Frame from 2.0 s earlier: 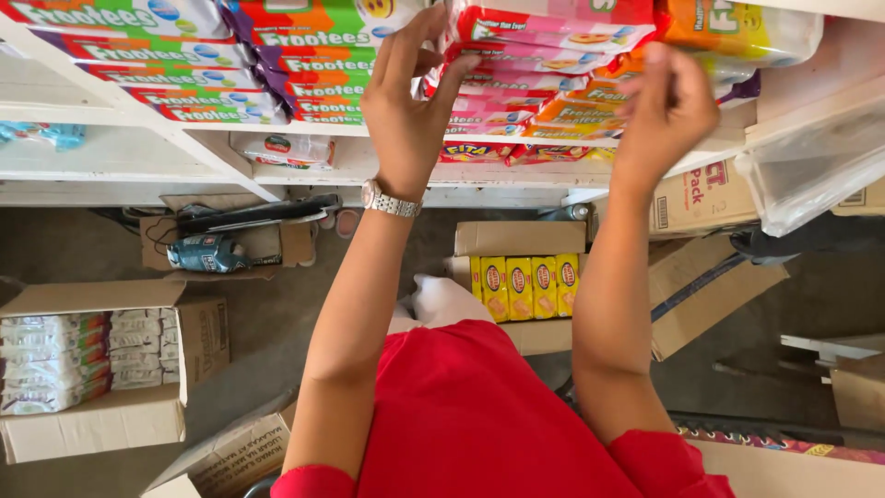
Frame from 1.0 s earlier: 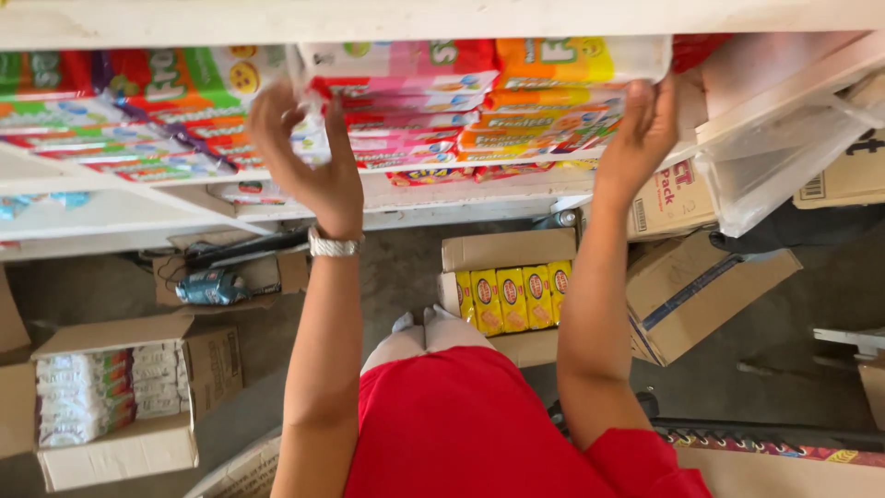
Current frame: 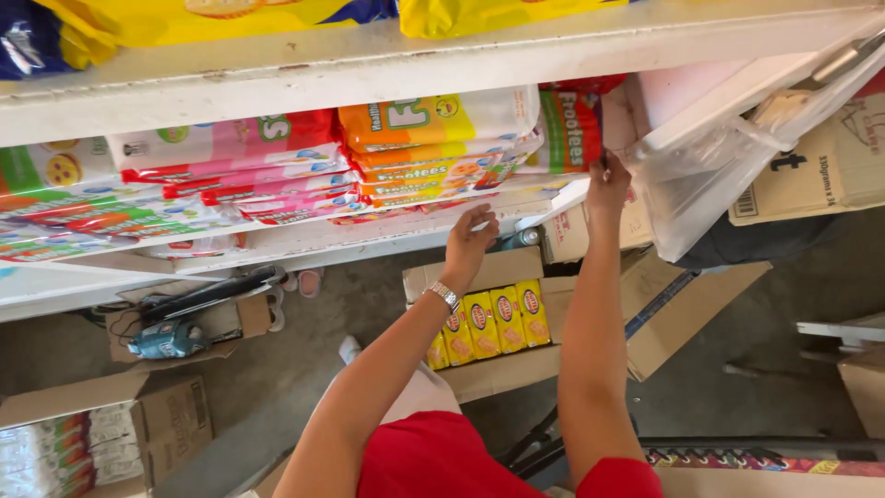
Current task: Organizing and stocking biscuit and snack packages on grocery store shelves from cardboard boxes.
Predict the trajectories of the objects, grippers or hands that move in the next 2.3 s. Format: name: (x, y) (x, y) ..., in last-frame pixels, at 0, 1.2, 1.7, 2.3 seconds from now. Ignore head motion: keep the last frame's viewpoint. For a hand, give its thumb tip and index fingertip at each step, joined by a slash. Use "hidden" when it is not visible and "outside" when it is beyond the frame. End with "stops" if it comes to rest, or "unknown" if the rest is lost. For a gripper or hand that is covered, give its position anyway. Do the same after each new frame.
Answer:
left hand: (495, 224)/(489, 207) (526, 190)/(513, 174) (511, 184)/(506, 186) (496, 192)/(488, 193)
right hand: (600, 159)/(602, 146) (637, 166)/(627, 154) (622, 151)/(621, 143) (597, 142)/(587, 145)

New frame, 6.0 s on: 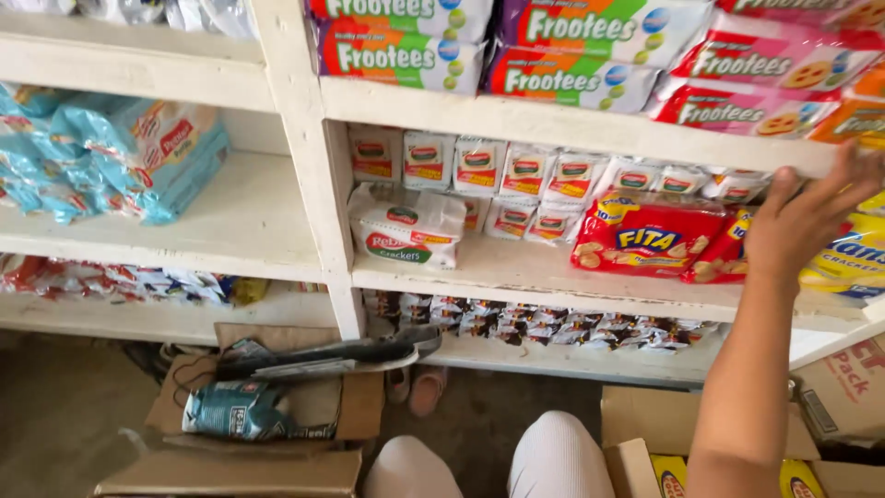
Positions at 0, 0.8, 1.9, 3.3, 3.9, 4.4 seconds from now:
purple, orange and green Frootees pack: hidden hidden (390, 389) outside outside hidden
right hand: (787, 184)/(847, 150) (564, 307)/(578, 282) (453, 409)/(449, 358) outside outside outside

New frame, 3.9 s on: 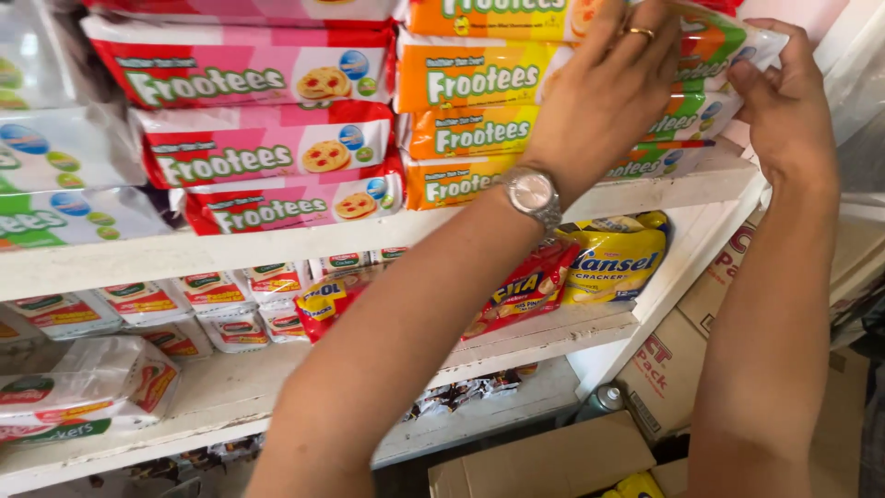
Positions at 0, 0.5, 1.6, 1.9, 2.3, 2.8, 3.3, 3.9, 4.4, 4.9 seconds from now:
purple, orange and green Frootees pack: (698, 48) hidden hidden hidden hidden hidden hidden hidden (677, 42) (677, 42)
purple, orange and green Frootees pack: hidden hidden outside outside outside outside (537, 425) outside outside outside
left hand: (651, 77)/(663, 26) (302, 482)/(308, 451) outside outside outside outside outside/(448, 465) (795, 184)/outside outside (721, 20)/(729, 6)
right hand: (733, 63)/(748, 21) (551, 281)/(566, 264) outside outside outside outside (570, 475)/(618, 419) (871, 144)/outside outside outside

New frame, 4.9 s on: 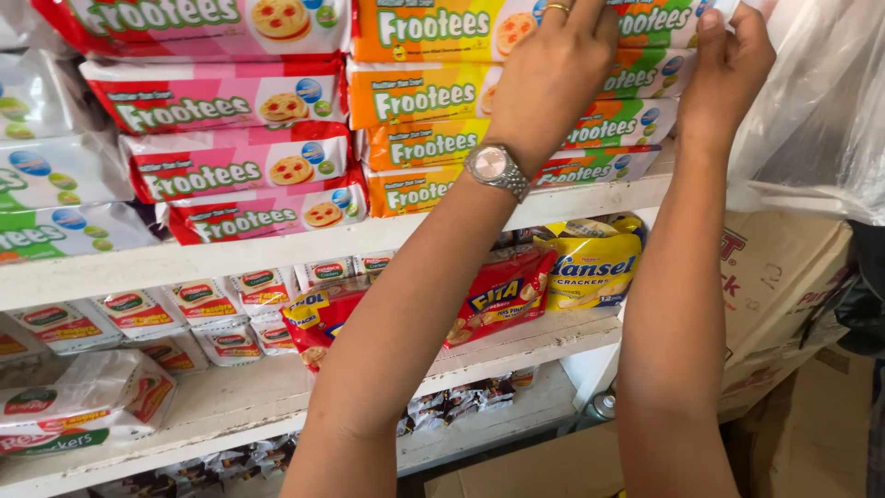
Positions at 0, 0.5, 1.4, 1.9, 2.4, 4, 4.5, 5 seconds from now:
purple, orange and green Frootees pack: (650, 22) hidden hidden hidden hidden hidden outside outside
purple, orange and green Frootees pack: hidden hidden outside outside outside (828, 19) outside outside
left hand: (587, 47)/(590, 36) (304, 460)/(296, 436) outside outside outside unknown
right hand: (710, 12)/(704, 23) (446, 386)/(430, 386) outside outside outside (866, 51)/outside outside outside

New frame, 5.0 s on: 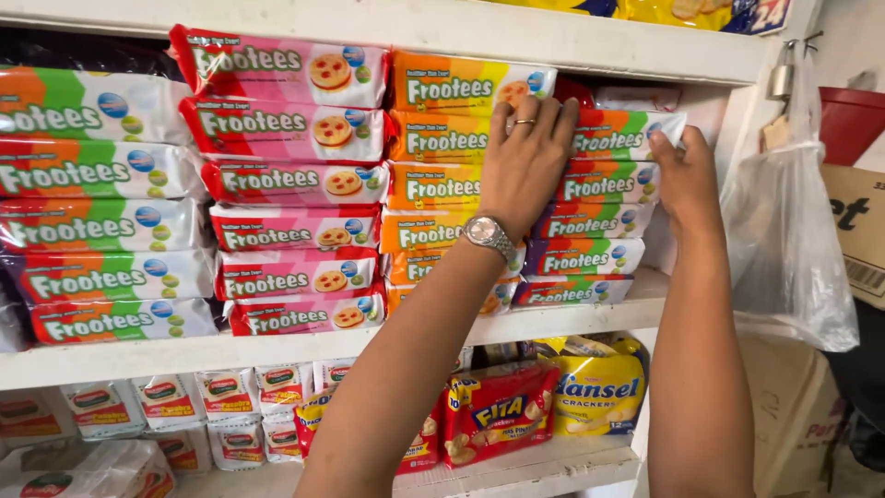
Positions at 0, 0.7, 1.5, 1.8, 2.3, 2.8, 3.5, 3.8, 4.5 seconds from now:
purple, orange and green Frootees pack: (618, 134) (615, 147) hidden hidden hidden hidden (693, 147) stops
purple, orange and green Frootees pack: hidden hidden hidden hidden hidden outside (586, 408) (674, 383) (570, 483)
left hand: (567, 141)/(570, 98) (559, 240)/(566, 178) outside unknown
right hand: (654, 135)/(655, 136) (627, 179)/(659, 144) outside outside outside outside outside/(696, 486) (702, 482)/(774, 491) outside

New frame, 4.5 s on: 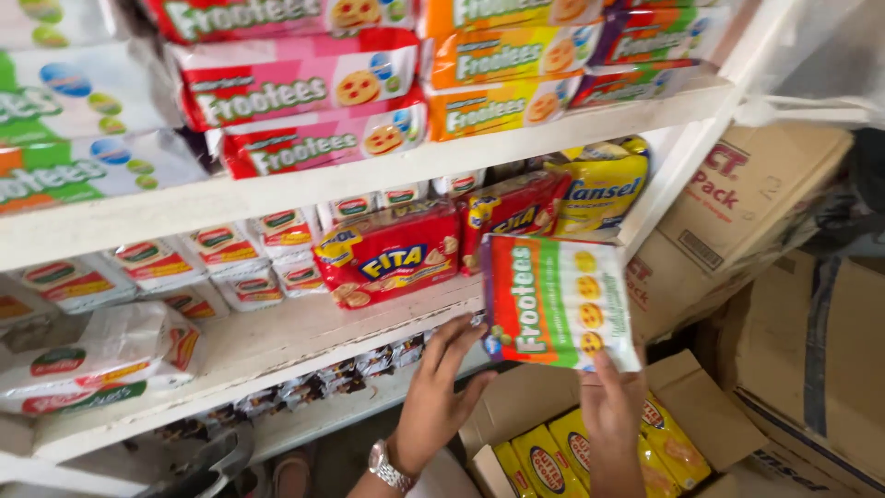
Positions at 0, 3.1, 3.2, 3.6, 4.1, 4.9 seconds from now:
purple, orange and green Frootees pack: (560, 302) outside hidden hidden outside outside
purple, orange and green Frootees pack: hidden hidden (606, 350) hidden outside outside
right hand: (595, 356)/(610, 317) outside outside unknown

